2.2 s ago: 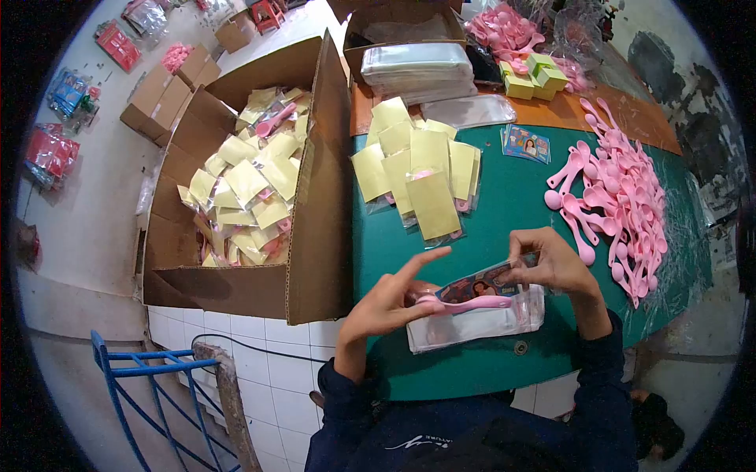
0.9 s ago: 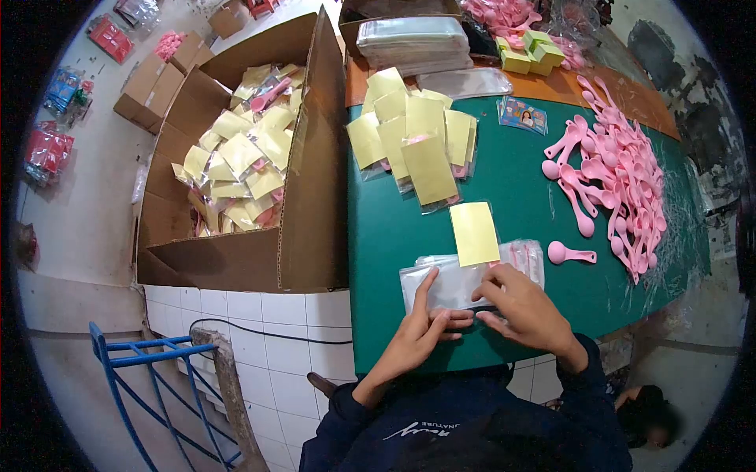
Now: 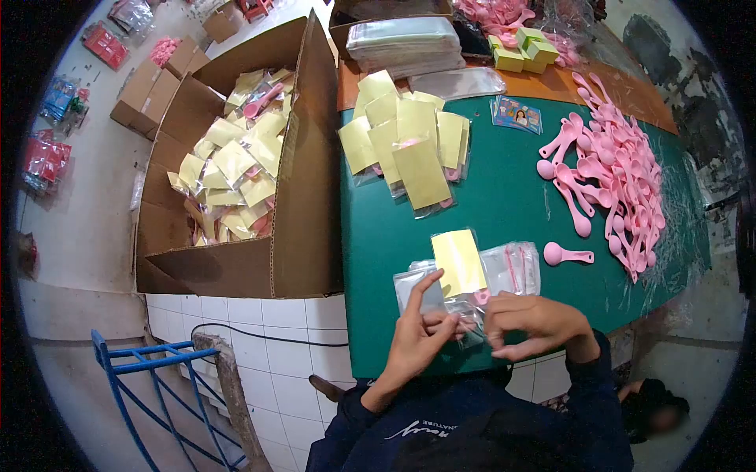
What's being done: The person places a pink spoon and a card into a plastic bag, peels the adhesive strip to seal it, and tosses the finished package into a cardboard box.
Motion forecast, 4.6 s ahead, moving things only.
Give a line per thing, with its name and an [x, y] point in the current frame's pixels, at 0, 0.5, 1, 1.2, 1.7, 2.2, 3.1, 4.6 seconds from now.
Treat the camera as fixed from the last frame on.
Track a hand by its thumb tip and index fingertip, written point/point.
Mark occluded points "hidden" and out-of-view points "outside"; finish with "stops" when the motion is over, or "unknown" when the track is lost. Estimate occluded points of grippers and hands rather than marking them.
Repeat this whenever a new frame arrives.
clear packet with pink spoon and card: [461, 274] [454, 271] [454, 291] [455, 296] [454, 298] [438, 228] [423, 137] [423, 137]
pink plastic spoon: [566, 254] [566, 254] [566, 254] [566, 254] [566, 254] [566, 254] [552, 261] [447, 260]
clear plastic bag: [487, 274] [487, 274] [487, 274] [487, 274] [487, 274] [487, 274] [478, 280] [449, 251]
left hand: [454, 317]/[438, 273] [440, 322]/[451, 314] [442, 342]/[441, 322] [444, 343]/[441, 334] [445, 334]/[437, 326] [427, 268]/[426, 233] [489, 253]/[483, 245] [432, 234]/[455, 255]
right hand: [499, 359]/[499, 346] [556, 265]/[562, 223] [476, 335]/[483, 323] [479, 334]/[487, 325] [481, 322]/[486, 310] [575, 266]/[576, 243] [586, 251]/[584, 246] [528, 126]/[530, 106]

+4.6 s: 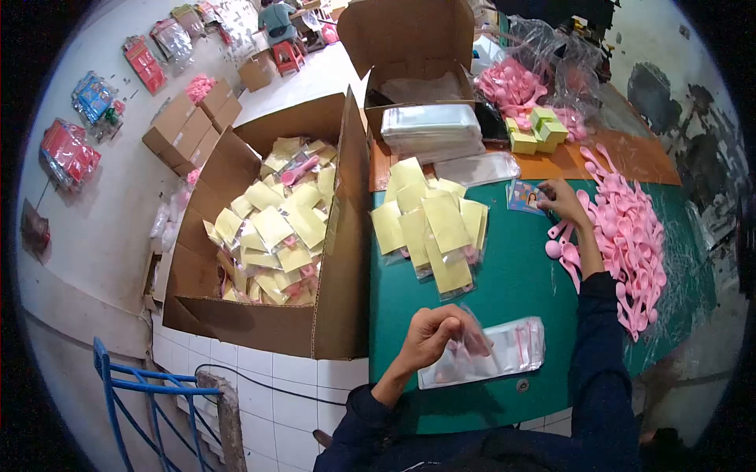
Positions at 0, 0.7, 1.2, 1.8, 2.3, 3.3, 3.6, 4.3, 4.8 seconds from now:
pink plastic spoon: [463, 335] [465, 338] [471, 344] [475, 344] [479, 332] [473, 364] [473, 365] [476, 369] [480, 384]
clear plastic bag: [467, 330] [468, 337] [472, 348] [480, 348] [481, 327] [457, 354] [459, 354] [464, 356] [468, 366]
picture card with yellow back: [529, 197] [530, 289] [521, 326] [492, 330] [479, 316] [458, 337] [460, 339] [464, 340] [466, 353]
left hand: [453, 316]/[470, 332] [467, 293]/[482, 301] [474, 305]/[483, 312] [483, 317]/[477, 297] [464, 333]/[459, 287] [453, 401]/[442, 365] [447, 397]/[439, 363] [450, 389]/[460, 378] [443, 404]/[444, 386]
right hand: [539, 207]/[541, 187] [549, 268]/[545, 255] [538, 301]/[536, 290] [502, 332]/[495, 316] [516, 314]/[521, 305] [469, 407]/[468, 394] [461, 409]/[461, 395] [570, 309]/[571, 293] [481, 403]/[487, 393]

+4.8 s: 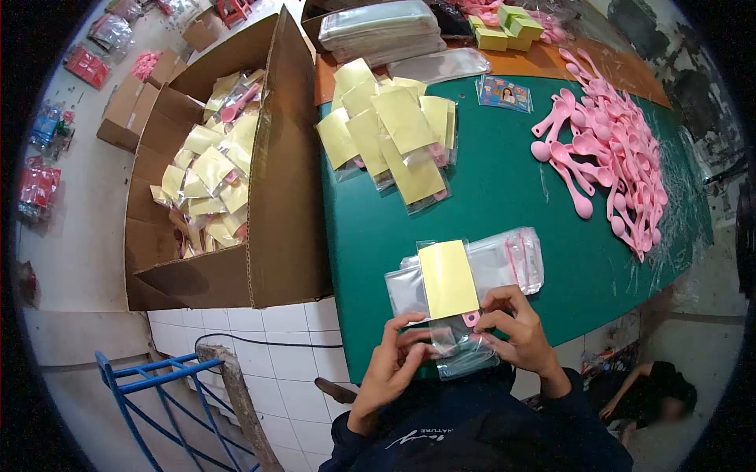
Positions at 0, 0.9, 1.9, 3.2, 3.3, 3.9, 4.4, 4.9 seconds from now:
pink plastic spoon: [470, 317] [474, 332] hidden hidden hidden hidden hidden hidden
clear plastic bag: [451, 295] [453, 298] [390, 141] stops
picture card with yellow back: [448, 278] [452, 293] [388, 136] stops
pink plastic spoon: [574, 192] [574, 192] [573, 188] [519, 204] [526, 194] [518, 187] [489, 207] [451, 256]
clear plastic bag: [488, 268] [488, 268] [481, 276] [474, 272] [472, 269] [470, 266] [464, 257] [454, 249]
left hand: [427, 346]/[426, 322] [438, 341]/[427, 334] [486, 257]/[481, 238] [484, 235]/[479, 233] [479, 229]/[472, 228] [474, 225]/[470, 210] [467, 210]/[472, 194] [442, 196]/[470, 202]
right hand: [474, 340]/[480, 328] [482, 322]/[486, 317] [576, 198]/[581, 185] [513, 190]/[515, 177] [523, 172]/[523, 154] [537, 159]/[537, 146] [509, 177]/[508, 152] [509, 144]/[487, 152]

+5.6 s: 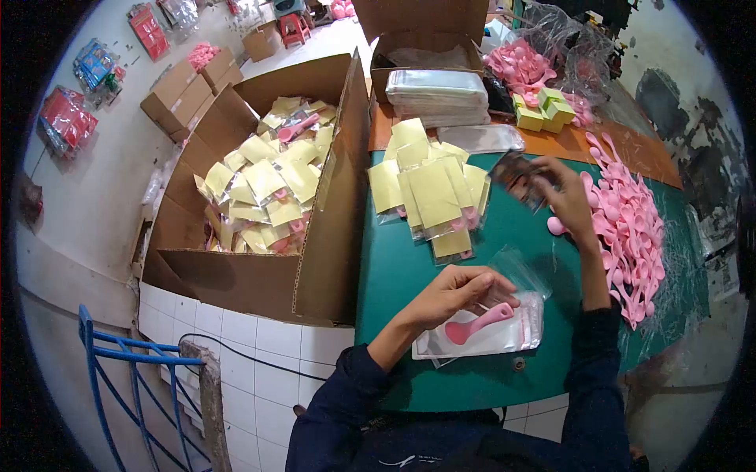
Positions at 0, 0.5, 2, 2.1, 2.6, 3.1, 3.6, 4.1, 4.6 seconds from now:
pink plastic spoon: [476, 323] [475, 324] [483, 310] [476, 308] [476, 324] [468, 325] [467, 337] [472, 344] [475, 375]
clear plastic bag: [484, 310] [484, 314] [491, 302] [483, 297] [462, 306] [454, 309] [454, 320] [460, 324] [461, 342]
picture card with yellow back: [521, 179] [524, 189] [483, 291] [478, 289] [461, 288] [453, 294] [454, 302] [459, 309] [460, 336]
left hand: [490, 275]/[509, 292] [489, 275]/[506, 290] [456, 310]/[445, 272] [450, 305]/[441, 269] [443, 349]/[435, 315] [432, 364]/[426, 324] [436, 359]/[437, 327] [441, 374]/[457, 371] [442, 391]/[440, 385]
right hand: [536, 179]/[531, 167] [538, 184]/[532, 167] [510, 289]/[520, 284] [508, 296]/[517, 289] [489, 353]/[488, 327] [447, 376]/[450, 360] [505, 398]/[502, 384] [470, 378]/[475, 353] [477, 388]/[484, 378]

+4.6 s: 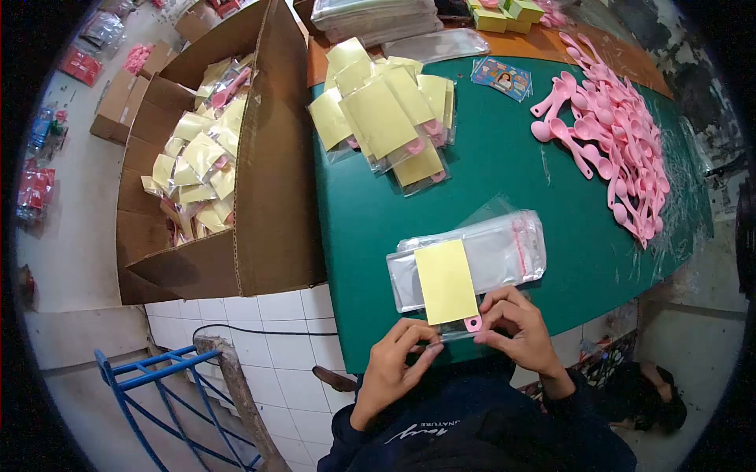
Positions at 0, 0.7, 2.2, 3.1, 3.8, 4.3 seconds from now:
clear plastic bag: [448, 288] [448, 295] [416, 103] stops
picture card with yellow back: [445, 281] [447, 289] [414, 98] stops
pink plastic spoon: [571, 143] [571, 143] [528, 174] [465, 263] [431, 289] [451, 253]
clear plastic bag: [484, 255] [484, 255] [469, 252] [472, 254] [435, 267] [452, 249]
picture card with yellow back: [503, 78] [503, 78] [503, 78] [503, 78] [506, 71] [535, 146]
left hand: [438, 346]/[434, 340] [439, 342]/[432, 325] [477, 211]/[473, 191] [480, 207]/[501, 221] [415, 218]/[461, 234] [460, 193]/[477, 194]
right hand: [478, 337]/[484, 325] [477, 328]/[476, 303] [571, 166]/[561, 160] [522, 166]/[505, 163] [520, 79]/[524, 63] [563, 140]/[542, 110]

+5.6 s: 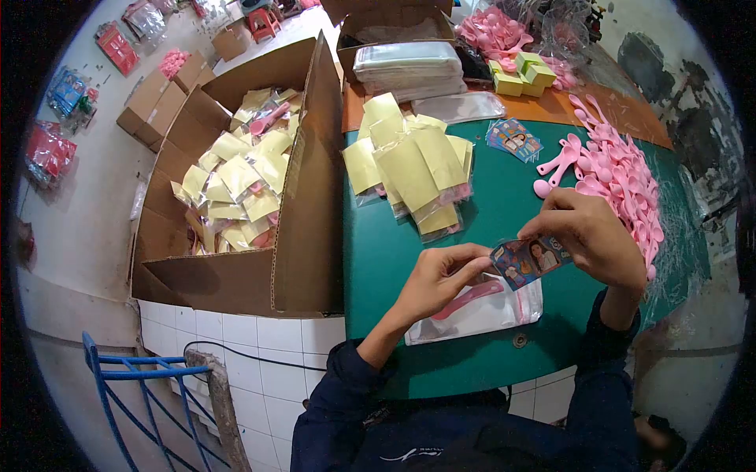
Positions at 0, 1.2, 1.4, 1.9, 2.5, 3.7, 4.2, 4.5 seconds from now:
pink plastic spoon: [467, 299] [482, 290] [488, 263] [466, 264] [450, 311] [446, 328] [449, 343] [459, 357]
clear plastic bag: [470, 293] [482, 282] [491, 251] [468, 250] [431, 292] [435, 310] [434, 321] [441, 336]
picture card with yellow back: [530, 257] [501, 263] [483, 249] [461, 246] [426, 277] [433, 291] [433, 301] [439, 318]
left hand: [484, 259]/[494, 256] [488, 259]/[478, 227] [471, 270]/[468, 224] [451, 277]/[434, 206] [421, 353]/[404, 311] [416, 356]/[428, 348] [411, 378]/[422, 367] [427, 374]/[428, 359]
right hand: [551, 243]/[532, 235] [500, 267]/[507, 247] [510, 244]/[526, 228] [502, 235]/[508, 228] [458, 357]/[451, 330] [591, 232]/[591, 227] [451, 361]/[447, 352] [458, 375]/[465, 362]

